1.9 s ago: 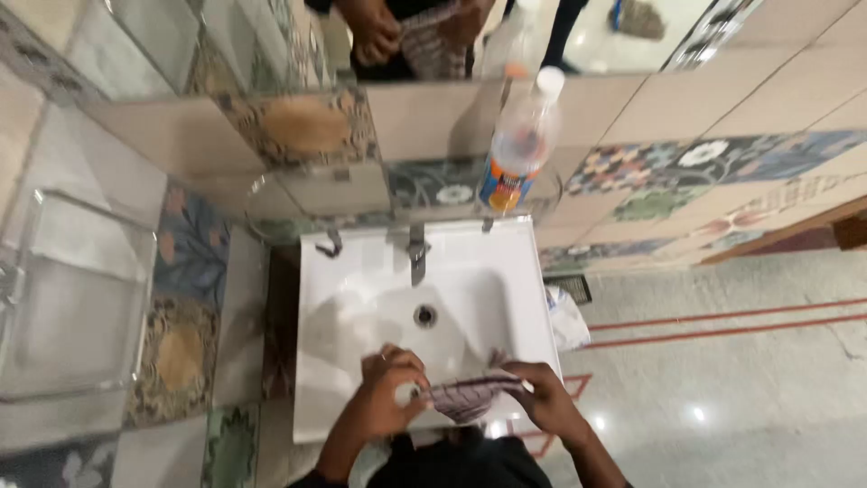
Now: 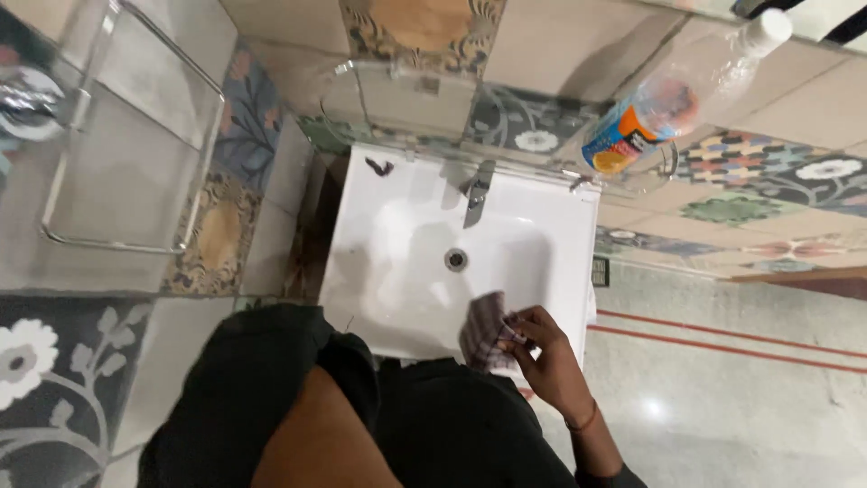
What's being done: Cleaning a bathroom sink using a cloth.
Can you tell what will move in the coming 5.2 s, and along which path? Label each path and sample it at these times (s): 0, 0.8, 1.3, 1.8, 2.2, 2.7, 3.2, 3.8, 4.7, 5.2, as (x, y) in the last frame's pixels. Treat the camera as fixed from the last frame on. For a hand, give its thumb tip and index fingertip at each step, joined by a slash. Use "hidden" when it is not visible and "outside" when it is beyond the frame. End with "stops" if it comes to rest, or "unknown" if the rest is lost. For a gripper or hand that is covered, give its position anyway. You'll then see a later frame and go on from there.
purple checkered cloth: (486, 331) (488, 335) (481, 339) (489, 337) (463, 353) (473, 296) (468, 270) (452, 259) (470, 264) (473, 259)
chrome faucet lever: (481, 184) (481, 184) (481, 184) (481, 184) (481, 184) (481, 184) (477, 196) (494, 197) stops
left hand: (533, 44)/(526, 9) (459, 129)/(459, 94) unknown
right hand: (503, 345)/(506, 333) (507, 348)/(506, 329) (501, 349)/(499, 332) (504, 355)/(505, 333) (491, 348)/(498, 340) (485, 293)/(474, 285) (474, 261)/(463, 247) (466, 256)/(460, 252) (480, 251)/(473, 245) (485, 237)/(476, 238)

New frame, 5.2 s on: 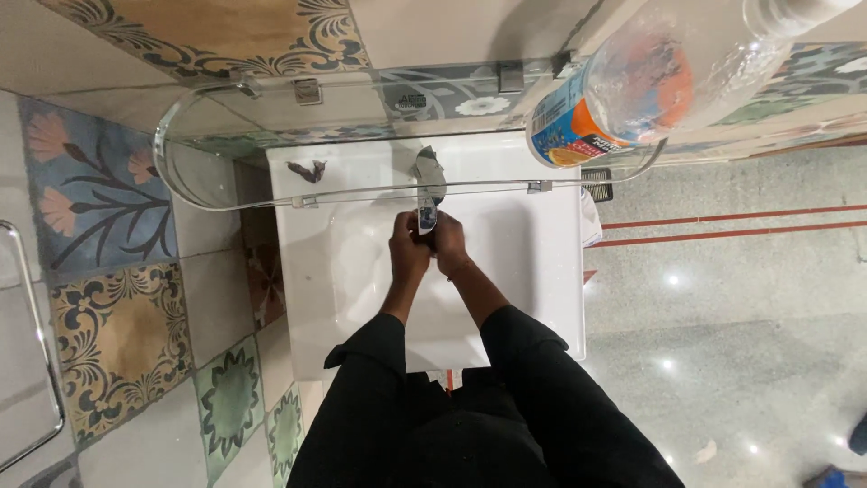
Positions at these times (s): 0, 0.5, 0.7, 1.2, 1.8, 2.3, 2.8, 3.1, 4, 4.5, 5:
purple checkered cloth: (427, 239) (429, 244) (422, 242) (415, 229) (422, 241) (426, 246) (435, 233) (452, 239) (484, 274) (438, 305) (434, 323)
chrome faucet lever: (429, 174) (429, 174) (429, 174) (429, 174) (429, 174) (429, 174) (418, 177) (413, 163) (415, 188) stops
left hand: (426, 231)/(427, 219) (406, 252)/(398, 232) (398, 260)/(394, 243) (419, 248)/(405, 220) (406, 238)/(397, 224) (390, 260)/(382, 243) (415, 211)/(396, 178) (444, 182)/(422, 147) (423, 299)/(416, 277) (430, 310)/(425, 274) (448, 346)/(435, 313)
right hand: (437, 208)/(426, 211) (422, 211)/(415, 210) (409, 208)/(410, 215) (425, 222)/(419, 218) (416, 224)/(408, 210) (422, 204)/(423, 222) (431, 208)/(420, 210) (450, 216)/(437, 221) (480, 234)/(478, 276) (439, 328)/(439, 279) (444, 326)/(452, 318)

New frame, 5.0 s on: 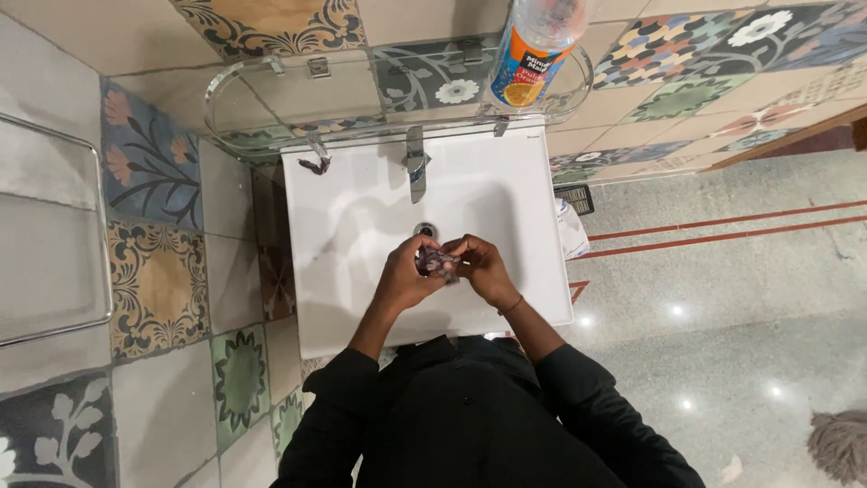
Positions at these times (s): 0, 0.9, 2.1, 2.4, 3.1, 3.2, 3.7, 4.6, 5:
purple checkered cloth: (436, 262) (442, 258) (474, 245) (481, 255) (539, 246) (539, 248) (536, 238) (542, 256) (529, 196)
left hand: (448, 275)/(436, 249) (420, 270)/(420, 261) (448, 280)/(452, 275) (461, 297)/(471, 284) (479, 305)/(487, 276) (487, 310)/(496, 281) (498, 304)/(510, 271) (470, 232)/(484, 193) (466, 232)/(475, 193)
right hand: (445, 268)/(451, 260) (468, 243)/(468, 240) (482, 249)/(476, 234) (493, 242)/(457, 235) (540, 258)/(558, 242) (534, 274)/(552, 257) (516, 266)/(525, 234) (515, 283)/(532, 249) (500, 233)/(515, 193)

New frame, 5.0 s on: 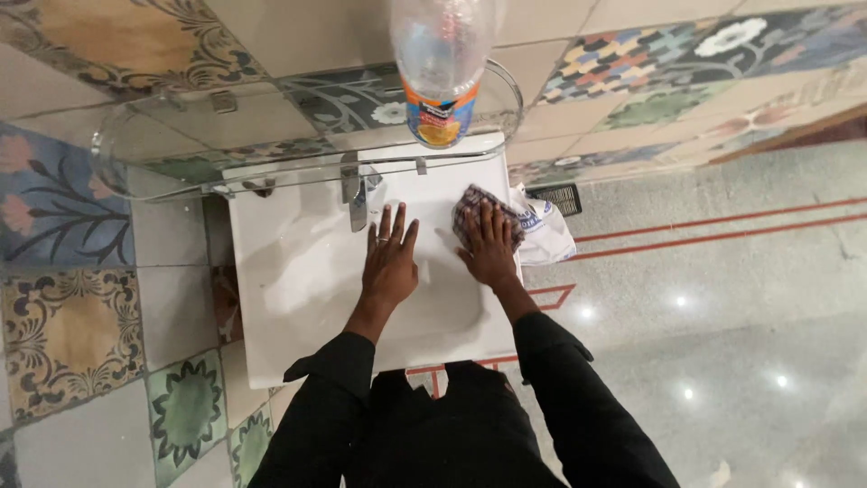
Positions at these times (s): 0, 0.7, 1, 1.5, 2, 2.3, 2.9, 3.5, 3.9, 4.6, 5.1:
purple checkered cloth: (485, 217) (482, 226) (482, 176) (485, 223) (435, 177) (457, 176) (438, 162) (480, 255) (481, 254) (486, 189) (499, 298)
left hand: (408, 262)/(416, 221) (438, 295)/(450, 260) (438, 325)/(447, 287) (427, 317)/(429, 281) (426, 323)/(427, 286) (402, 329)/(400, 293) (387, 339)/(383, 305) (372, 377)/(376, 334) (371, 370)/(378, 334) (424, 367)/(426, 321) (435, 355)/(431, 324)
right hand: (456, 255)/(470, 213) (453, 255)/(464, 219) (456, 203)/(467, 169) (470, 242)/(473, 211) (438, 192)/(435, 174) (432, 185)/(435, 164) (444, 181)/(448, 156) (473, 274)/(463, 254) (474, 275)/(464, 254) (487, 215)/(479, 188) (505, 314)/(493, 290)

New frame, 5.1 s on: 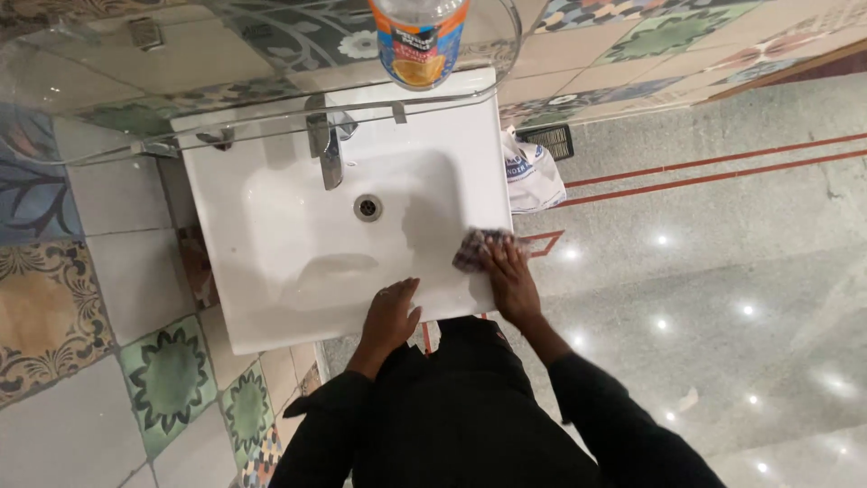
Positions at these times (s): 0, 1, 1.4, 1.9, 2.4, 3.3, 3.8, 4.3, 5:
purple checkered cloth: (488, 249) (488, 300) (422, 325) (449, 305) (448, 314) (471, 317) (352, 329) (423, 326) (416, 311)
left hand: (421, 310)/(417, 279) (403, 325)/(407, 301) (359, 344)/(363, 320) (335, 352)/(337, 329) (352, 348)/(354, 325) (337, 356)/(336, 333) (337, 354)/(333, 328) (412, 338)/(423, 319) (414, 321)/(412, 303)
right hand: (494, 267)/(482, 241) (485, 323)/(480, 301) (441, 341)/(429, 322) (476, 321)/(467, 299) (470, 323)/(457, 306) (475, 332)/(458, 320) (354, 359)/(340, 353) (438, 349)/(430, 338) (446, 345)/(438, 335)

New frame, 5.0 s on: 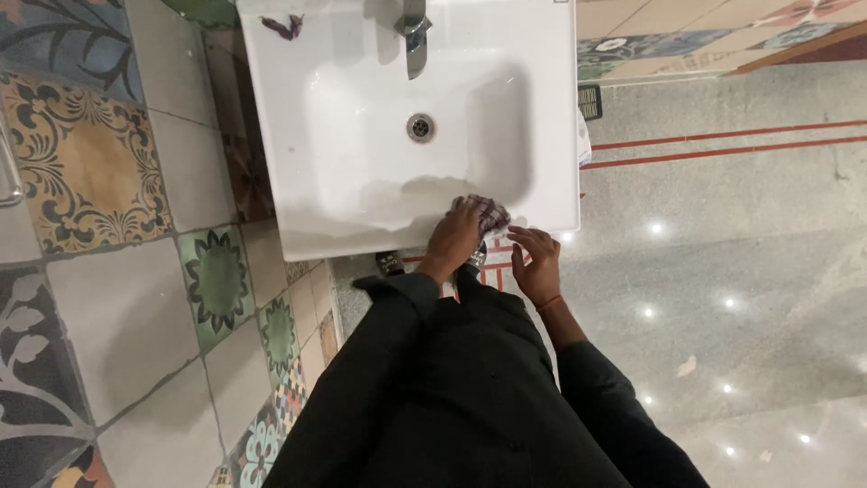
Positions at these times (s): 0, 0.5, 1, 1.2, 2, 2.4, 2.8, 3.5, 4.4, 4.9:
purple checkered cloth: (482, 216) (400, 214) (392, 229) (453, 219) (435, 226) (449, 221) (360, 221) (309, 244) (288, 148) (303, 221)
left hand: (479, 227)/(479, 207) (411, 231)/(409, 229) (403, 227)/(400, 233) (446, 227)/(442, 229) (429, 225)/(430, 230) (444, 224)/(441, 225) (366, 224)/(363, 227) (325, 254)/(320, 247) (306, 160)/(296, 131) (321, 226)/(305, 195)
right hand: (514, 248)/(508, 237) (481, 254)/(488, 220) (478, 260)/(485, 221) (479, 261)/(483, 221) (478, 263)/(483, 223) (479, 265)/(481, 224) (480, 264)/(483, 223) (483, 266)/(482, 224) (438, 267)/(426, 242) (398, 247)/(387, 233)

